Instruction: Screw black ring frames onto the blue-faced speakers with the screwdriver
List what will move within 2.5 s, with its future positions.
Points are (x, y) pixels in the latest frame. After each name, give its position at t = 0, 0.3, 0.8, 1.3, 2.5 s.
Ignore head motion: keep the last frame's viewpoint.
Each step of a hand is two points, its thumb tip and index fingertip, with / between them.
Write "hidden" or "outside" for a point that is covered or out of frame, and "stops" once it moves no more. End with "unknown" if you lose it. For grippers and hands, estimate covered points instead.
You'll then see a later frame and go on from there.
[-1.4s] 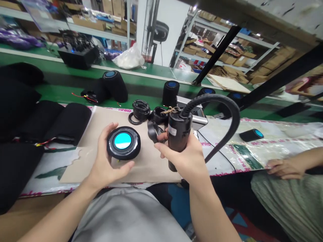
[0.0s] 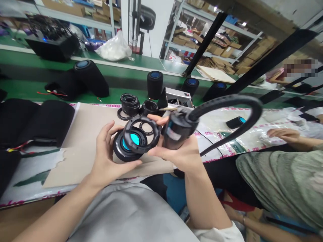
black electric screwdriver: (177, 131) (162, 135) (173, 138) (159, 137) (172, 138)
black ring frame: (141, 134) (133, 142) (140, 141) (132, 142) (130, 140)
left hand: (140, 161)/(113, 121) (144, 163)/(119, 120) (140, 164)/(127, 129) (142, 161)/(120, 118) (139, 153)/(134, 124)
right hand: (143, 151)/(156, 125) (137, 159)/(144, 129) (142, 159)/(154, 130) (135, 161)/(141, 131) (152, 154)/(156, 130)

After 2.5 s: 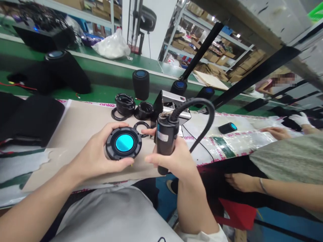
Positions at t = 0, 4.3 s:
black speaker with blue face: (124, 145) (144, 141)
black ring frame: (124, 143) (145, 138)
left hand: (132, 156)/(128, 126) (152, 153)/(144, 124)

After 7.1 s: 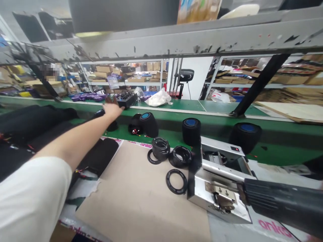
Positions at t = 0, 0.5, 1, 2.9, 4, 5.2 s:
black electric screwdriver: hidden hidden (313, 171) (169, 194) (211, 202) (167, 192)
black speaker with blue face: (108, 121) (111, 132) (115, 149) (142, 201) (149, 191) (151, 191)
black ring frame: (177, 182) (177, 182) (177, 182) hidden (182, 175) (150, 189)

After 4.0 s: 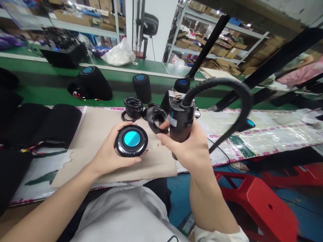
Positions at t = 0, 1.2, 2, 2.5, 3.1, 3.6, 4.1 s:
black electric screwdriver: (180, 124) (151, 129) (151, 130) (149, 132) (146, 135) (231, 115) (223, 99)
black speaker with blue face: (131, 141) (133, 139) (135, 140) (133, 141) (130, 142) (131, 143) (145, 142)
black ring frame: (157, 120) (133, 137) (134, 138) (132, 139) (130, 140) (130, 141) (148, 139)
left hand: (141, 157)/(130, 124) (144, 157)/(129, 115) (138, 160)/(129, 121) unknown
right hand: (155, 135)/(162, 122) (137, 153)/(140, 123) (134, 156)/(138, 122) unknown

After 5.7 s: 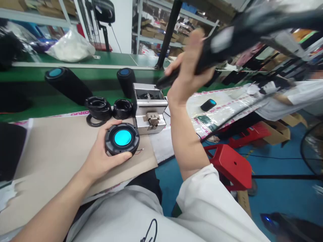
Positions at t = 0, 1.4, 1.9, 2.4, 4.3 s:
black electric screwdriver: (202, 59) hidden (151, 60) (190, 72) (205, 56)

